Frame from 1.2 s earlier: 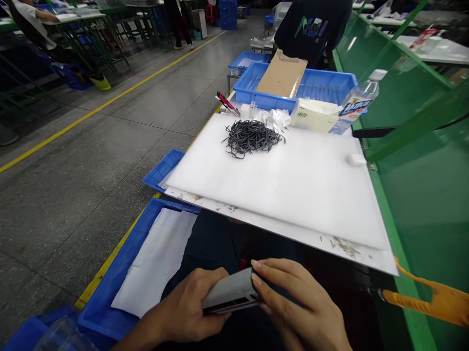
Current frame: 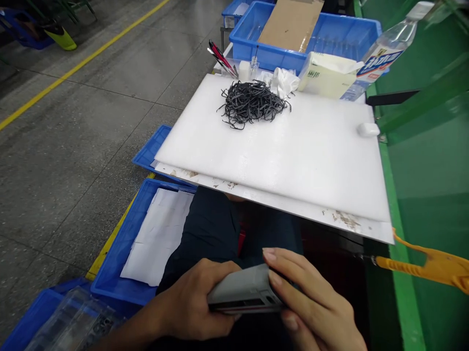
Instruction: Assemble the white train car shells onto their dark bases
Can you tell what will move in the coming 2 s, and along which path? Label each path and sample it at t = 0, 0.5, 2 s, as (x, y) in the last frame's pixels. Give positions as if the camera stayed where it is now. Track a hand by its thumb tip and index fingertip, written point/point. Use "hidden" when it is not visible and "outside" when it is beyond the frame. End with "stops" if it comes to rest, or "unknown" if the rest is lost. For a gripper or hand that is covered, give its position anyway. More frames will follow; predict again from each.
white train car shell with red stripe: (231, 292) (239, 285) (242, 278)
left hand: (233, 320)/(241, 298) (241, 300)/(251, 283) (237, 270)/(248, 253)
right hand: (284, 316)/(273, 274) (288, 307)/(300, 253) (314, 333)/(284, 269)

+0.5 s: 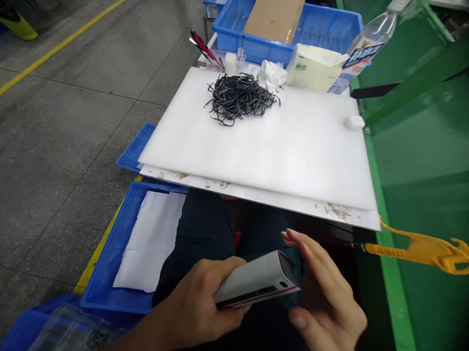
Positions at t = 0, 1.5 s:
left hand: (241, 301)/(250, 283) (235, 272)/(245, 253)
right hand: (289, 307)/(299, 252) (317, 333)/(283, 269)

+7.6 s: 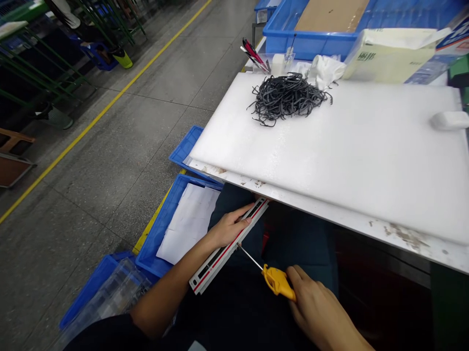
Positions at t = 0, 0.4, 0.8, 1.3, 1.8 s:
white train car shell with red stripe: (229, 246) (227, 255) (224, 259) (228, 262) (238, 256)
yellow air blow gun: (282, 285) (291, 271) (290, 274) (302, 268) (290, 288)
left hand: (253, 219)/(254, 203) (253, 227)/(256, 213) (251, 230)/(254, 215) (257, 231)/(259, 215) (267, 227)/(265, 212)
right hand: (300, 295)/(288, 285) (305, 283)/(297, 275) (308, 289)/(296, 278) (317, 285)/(309, 276) (312, 303)/(300, 291)

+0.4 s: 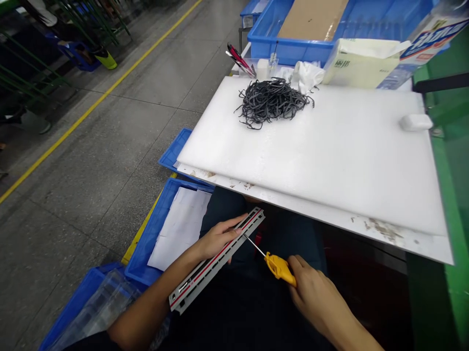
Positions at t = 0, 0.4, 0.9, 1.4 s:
white train car shell with red stripe: (218, 259) (215, 264) (220, 266) (230, 259)
yellow air blow gun: (283, 270) (282, 273) (293, 266) (283, 287)
left hand: (244, 230)/(248, 215) (242, 233)/(246, 217) (247, 234)/(250, 217) (257, 229)/(256, 213)
right hand: (297, 281)/(288, 274) (299, 287)/(288, 277) (308, 282)/(300, 274) (303, 300)/(292, 290)

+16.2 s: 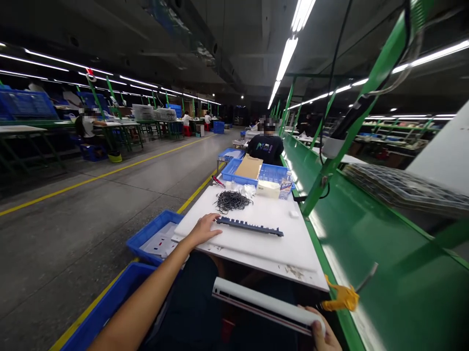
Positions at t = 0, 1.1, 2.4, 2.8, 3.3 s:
white train car shell with red stripe: (267, 306) (259, 224) (247, 227) (249, 227) (253, 227)
right hand: (315, 318)/(309, 311) (290, 228)/(296, 220) (280, 233)/(276, 226) (279, 234)/(276, 226) (277, 229)/(285, 224)

